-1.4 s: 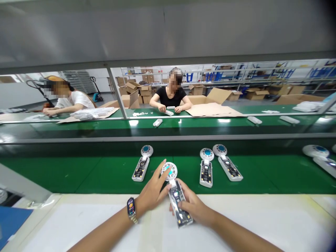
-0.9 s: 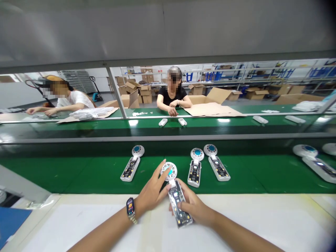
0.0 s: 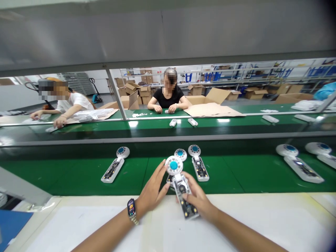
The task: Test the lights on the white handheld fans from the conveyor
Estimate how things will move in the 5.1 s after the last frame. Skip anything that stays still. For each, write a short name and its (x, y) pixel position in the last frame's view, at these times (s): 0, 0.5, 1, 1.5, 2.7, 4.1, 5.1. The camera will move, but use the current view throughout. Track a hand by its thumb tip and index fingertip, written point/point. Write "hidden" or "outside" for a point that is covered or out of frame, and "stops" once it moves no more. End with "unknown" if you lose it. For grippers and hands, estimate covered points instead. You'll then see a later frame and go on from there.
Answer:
white handheld fan: (182, 188) (215, 159) (82, 165) stops
white handheld fan: (180, 155) (166, 169) (159, 165) (155, 169) (170, 185) stops
white handheld fan: (198, 163) (198, 163) (173, 160) (184, 176) (191, 185) stops
left hand: (168, 184)/(167, 165) (163, 175)/(161, 166) (159, 177)/(157, 168) (166, 176)/(162, 177) (174, 192)/(173, 179) (174, 192)/(173, 177) (175, 197)/(173, 179)
right hand: (184, 194)/(181, 172) (221, 158)/(224, 151) (172, 172)/(178, 160) (180, 180)/(182, 171) (189, 188)/(188, 174) (189, 189)/(188, 173) (190, 195)/(190, 173)

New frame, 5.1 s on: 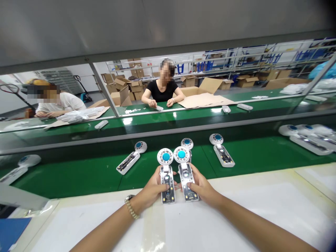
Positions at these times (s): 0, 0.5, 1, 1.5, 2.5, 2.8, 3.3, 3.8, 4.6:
white handheld fan: (166, 176) (165, 178) (149, 182) (131, 163) (98, 168) stops
white handheld fan: (186, 174) (186, 175) (218, 169) (220, 154) (198, 153) stops
white handheld fan: (186, 145) (186, 145) (186, 145) (186, 145) (156, 166) (168, 178) stops
white handheld fan: (222, 150) (222, 150) (222, 150) (222, 150) (183, 162) (188, 173) stops
left hand: (172, 187)/(170, 170) (172, 187)/(170, 169) (147, 156)/(161, 171) (137, 153)/(129, 149) (163, 169)/(161, 162) (173, 187)/(171, 172) stops
right hand: (186, 183)/(185, 163) (186, 182)/(184, 163) (225, 146)/(210, 160) (221, 147)/(228, 139) (183, 168)/(182, 164) (188, 175)/(186, 165) (187, 178)/(184, 165) (188, 178)/(184, 164) (186, 180)/(186, 164)

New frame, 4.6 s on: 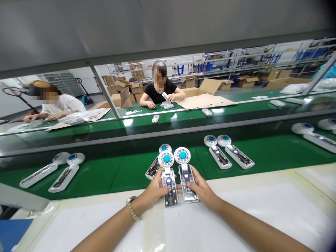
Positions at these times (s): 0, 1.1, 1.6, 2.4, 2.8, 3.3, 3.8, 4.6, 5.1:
white handheld fan: (168, 178) (168, 178) (160, 189) (57, 180) stops
white handheld fan: (186, 175) (186, 174) (200, 184) (216, 157) stops
white handheld fan: (217, 151) (217, 151) (217, 151) (217, 151) (164, 159) (174, 179) (175, 181) stops
white handheld fan: (235, 151) (235, 151) (235, 151) (185, 158) (186, 156) (196, 173) (194, 177) stops
left hand: (173, 188)/(170, 171) (174, 189)/(171, 172) (159, 166)/(170, 181) (164, 168)/(164, 163) (173, 162)/(166, 156) (181, 185)/(176, 173) (181, 187)/(177, 173) stops
right hand: (186, 181)/(185, 165) (186, 182)/(186, 165) (203, 160)/(191, 175) (189, 162)/(190, 158) (183, 162)/(186, 158) (194, 180)/(192, 168) stops

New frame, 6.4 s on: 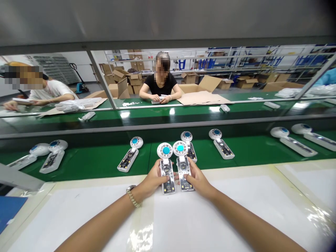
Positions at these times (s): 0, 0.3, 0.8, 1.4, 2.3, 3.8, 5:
white handheld fan: (166, 168) (166, 168) (134, 158) (38, 159) stops
white handheld fan: (184, 166) (186, 166) (222, 155) (221, 149) stops
white handheld fan: (189, 145) (189, 145) (189, 145) (189, 145) (167, 167) stops
white handheld fan: (221, 143) (221, 143) (221, 143) (191, 143) (186, 167) stops
left hand: (172, 178)/(169, 163) (170, 174)/(170, 160) (141, 147)/(140, 147) (154, 159)/(154, 152) (173, 168)/(170, 161) (177, 175)/(174, 161) (176, 176)/(173, 161)
right hand: (182, 174)/(183, 157) (186, 175)/(184, 157) (235, 141)/(216, 147) (193, 149)/(197, 145) (186, 169)/(185, 161) stops

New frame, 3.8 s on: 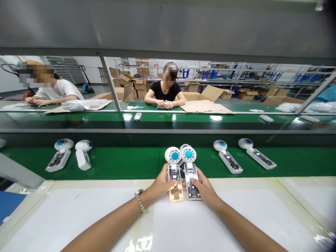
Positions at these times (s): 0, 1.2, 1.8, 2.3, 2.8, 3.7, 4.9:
white handheld fan: (174, 174) (175, 174) (175, 174) (177, 174) (177, 174) (134, 153) (99, 148)
white handheld fan: (191, 174) (191, 173) (192, 174) (192, 174) (192, 174) (229, 155) (206, 155)
white handheld fan: (227, 156) (227, 156) (227, 156) (227, 156) (227, 156) (227, 156) (167, 171)
white handheld fan: (257, 153) (257, 153) (257, 153) (257, 153) (257, 153) (257, 153) (185, 168)
left hand: (180, 181)/(177, 167) (179, 182)/(177, 167) (180, 184)/(176, 167) (180, 184)/(176, 167) (180, 184)/(176, 166) (138, 151)/(134, 148) (173, 174)/(170, 166)
right hand: (190, 177)/(189, 166) (189, 178)/(188, 166) (190, 181)/(188, 166) (191, 181)/(189, 165) (191, 181)/(189, 165) (227, 154)/(235, 150) (185, 171)/(185, 159)

